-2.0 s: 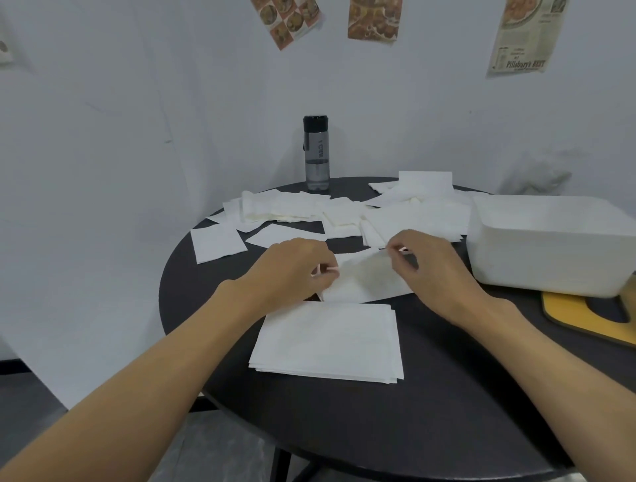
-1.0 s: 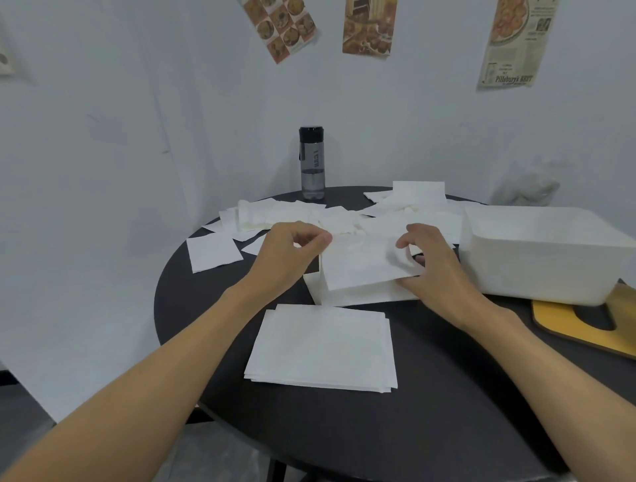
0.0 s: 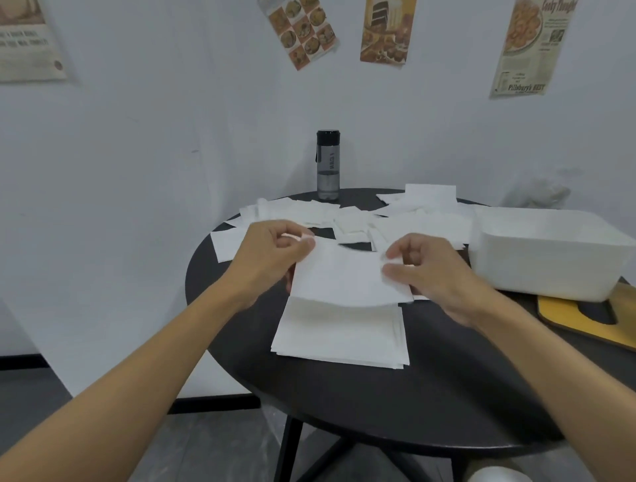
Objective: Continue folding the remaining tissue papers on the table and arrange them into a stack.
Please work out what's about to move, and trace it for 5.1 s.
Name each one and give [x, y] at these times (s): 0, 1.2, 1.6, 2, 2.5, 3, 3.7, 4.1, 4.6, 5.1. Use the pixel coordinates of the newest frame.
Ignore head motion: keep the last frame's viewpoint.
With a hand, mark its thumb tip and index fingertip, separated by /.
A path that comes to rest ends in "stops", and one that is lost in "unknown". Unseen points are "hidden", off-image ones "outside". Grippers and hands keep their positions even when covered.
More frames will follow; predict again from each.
white tissue: [350, 273] [342, 333] [342, 333] [342, 333] [342, 333] [342, 333] hidden hidden hidden hidden
white tissue: hidden [376, 279] [378, 279] [380, 277] [389, 246] [361, 246] [348, 287] [344, 271] [340, 296] [334, 328]
white tissue: hidden hidden hidden hidden [384, 261] [374, 291] [365, 360] stops
left hand: [311, 239]/[312, 242] [361, 297]/[358, 286] [362, 300]/[360, 289] [357, 293]/[359, 295] [350, 228]/[350, 233] [326, 208]/[329, 216] [319, 237]/[319, 250] [307, 229]/[310, 241] [316, 253]/[313, 261] [308, 294]/[312, 295]
right hand: [383, 269]/[386, 263] [407, 291]/[409, 298] [416, 296]/[417, 306] [415, 295]/[418, 303] [419, 245]/[419, 241] [411, 228]/[411, 239] [394, 243]/[390, 282] [393, 297]/[389, 294] [383, 275]/[377, 263] [389, 312]/[388, 283]

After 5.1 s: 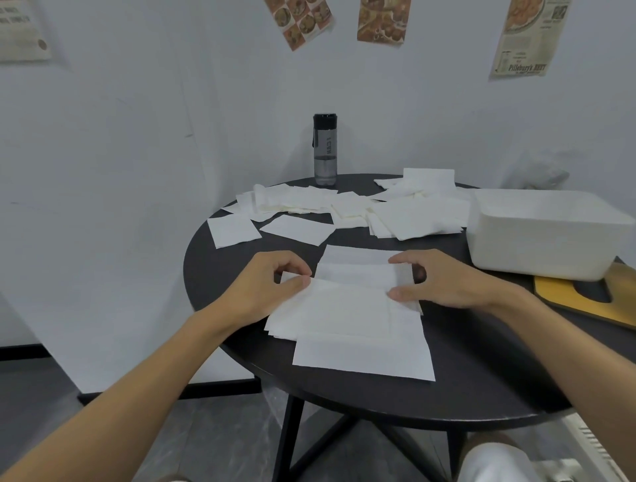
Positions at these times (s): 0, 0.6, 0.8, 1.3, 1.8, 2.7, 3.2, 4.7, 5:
white tissue: [368, 348] [399, 275] [415, 252] [425, 232] [411, 207] [348, 251] [340, 313] [339, 321] [339, 321]
white tissue: [356, 256] [356, 256] [356, 256] [356, 256] [356, 256] [356, 256] [356, 256] [368, 241] [366, 238]
left hand: [307, 277]/[311, 278] [310, 275]/[316, 273] [314, 279]/[321, 277] [389, 233]/[379, 246] [373, 175]/[374, 188] [306, 211]/[303, 215] [312, 277]/[311, 278] [339, 230]/[332, 241] [332, 220]/[337, 215]
right hand: [388, 294]/[386, 266] [421, 222]/[416, 232] [452, 194]/[445, 209] [469, 175]/[458, 186] [448, 201]/[484, 152] [389, 225]/[388, 230] [381, 272]/[385, 269] [400, 230]/[412, 208] [397, 231]/[391, 233]

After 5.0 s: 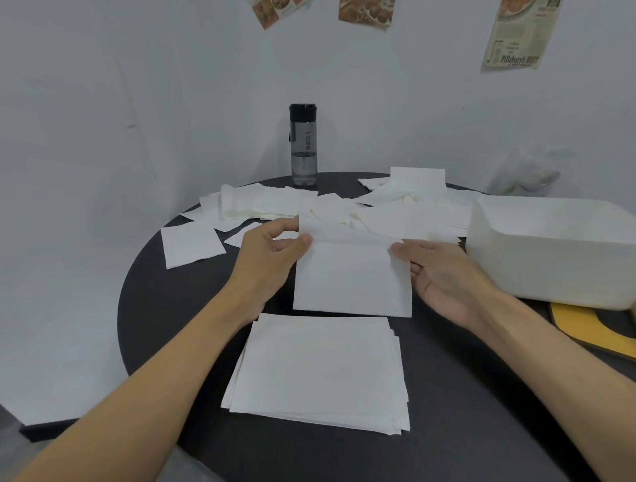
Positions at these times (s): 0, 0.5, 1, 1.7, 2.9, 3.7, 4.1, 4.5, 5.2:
white tissue: [353, 270] [353, 256] [346, 270] [321, 362] [324, 319] [321, 330] [316, 329] stops
white tissue: [192, 244] [192, 244] [192, 244] [192, 244] [192, 244] [192, 244] [192, 244] [198, 236] [303, 248]
left hand: [310, 236]/[316, 229] [295, 246]/[326, 233] [309, 243]/[311, 224] [287, 338]/[290, 327] [275, 281]/[276, 256] [288, 330]/[289, 314] [223, 258]/[233, 268] [211, 260]/[210, 262] [259, 218]/[234, 198]
right hand: [389, 249]/[381, 249] [393, 255]/[375, 238] [383, 258]/[382, 243] [353, 346]/[340, 320] [348, 292]/[351, 282] [338, 334]/[329, 320] [322, 256]/[310, 279] [330, 247]/[315, 282] [347, 231]/[344, 221]

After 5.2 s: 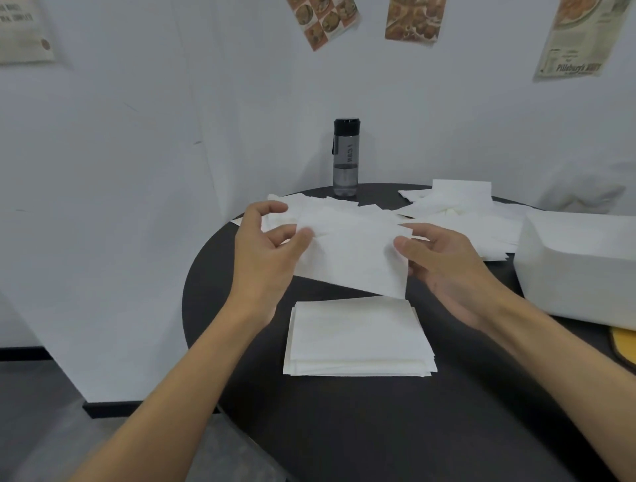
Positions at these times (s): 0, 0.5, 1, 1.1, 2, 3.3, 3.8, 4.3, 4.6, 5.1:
stack of folded white tissues: [358, 339] [358, 339] [358, 339] [358, 339] [358, 339] [358, 339] [358, 339] [357, 338] [359, 336] [366, 255]
white tissue: [350, 256] [353, 308] [352, 321] [353, 323] [353, 323] hidden hidden hidden hidden hidden
white tissue: [317, 252] [317, 252] [317, 252] [317, 252] [355, 252] [353, 316] [355, 288] [351, 329] [350, 323] [365, 247]
left hand: [310, 227]/[290, 209] [314, 273]/[303, 245] [309, 265]/[323, 275] [301, 251]/[321, 269] [328, 231]/[351, 255] [323, 293]/[328, 269] [311, 266]/[306, 243] [332, 329]/[325, 288] [323, 314]/[308, 268] [339, 242]/[339, 240]
right hand: [391, 243]/[388, 232] [387, 295]/[378, 272] [382, 289]/[380, 289] [386, 276]/[379, 287] [385, 260]/[389, 226] [387, 304]/[381, 291] [394, 270]/[391, 264] [377, 345]/[364, 278] [378, 328]/[382, 319] [386, 268]/[380, 253]

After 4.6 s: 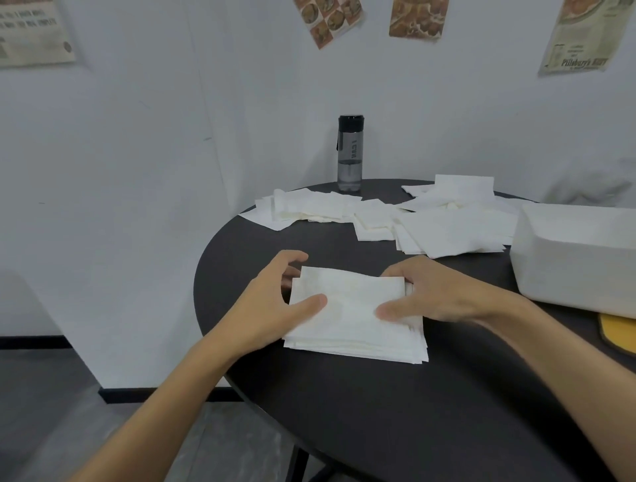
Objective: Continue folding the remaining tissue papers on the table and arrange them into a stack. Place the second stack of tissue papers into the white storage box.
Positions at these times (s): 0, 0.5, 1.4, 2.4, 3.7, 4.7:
stack of folded white tissues: [356, 315] [363, 242] [382, 247] [387, 248] [395, 251] [408, 279]
white tissue: [350, 306] [364, 236] hidden hidden hidden hidden
left hand: [324, 297]/[311, 256] [340, 230]/[340, 229] [388, 220]/[346, 164] [384, 226]/[376, 189] [407, 237]/[400, 181] [380, 273]/[371, 236]
right hand: [376, 311]/[380, 304] [384, 255]/[379, 242] [396, 246]/[410, 190] [399, 231]/[396, 187] [424, 230]/[415, 218] [450, 281]/[456, 237]

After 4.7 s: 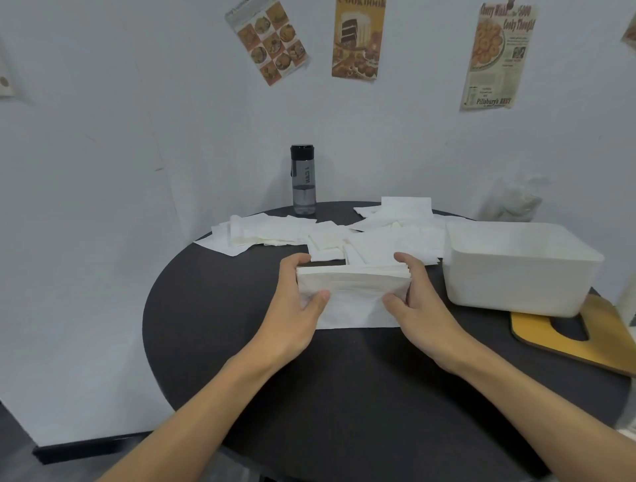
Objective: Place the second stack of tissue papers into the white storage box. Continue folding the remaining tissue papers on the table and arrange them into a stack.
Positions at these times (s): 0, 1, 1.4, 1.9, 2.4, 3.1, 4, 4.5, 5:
stack of folded white tissues: [354, 295] [488, 237] [491, 255] [498, 264] [505, 262] stops
white tissue: hidden hidden hidden hidden hidden [257, 225] [249, 212] [299, 264] [297, 273]
left hand: [324, 291]/[314, 257] [471, 215]/[463, 186] [475, 237]/[483, 211] [523, 229]/[508, 254] [526, 247]/[497, 270] [266, 258]/[270, 254] [239, 211]/[245, 204] [270, 228]/[272, 226] [276, 241]/[263, 230]
right hand: [387, 294]/[389, 254] [543, 214]/[561, 188] [541, 236]/[543, 208] [510, 251]/[514, 241] [525, 224]/[533, 245] [289, 265]/[284, 262] [289, 234]/[287, 225] [328, 244]/[335, 229] [325, 253]/[312, 253]

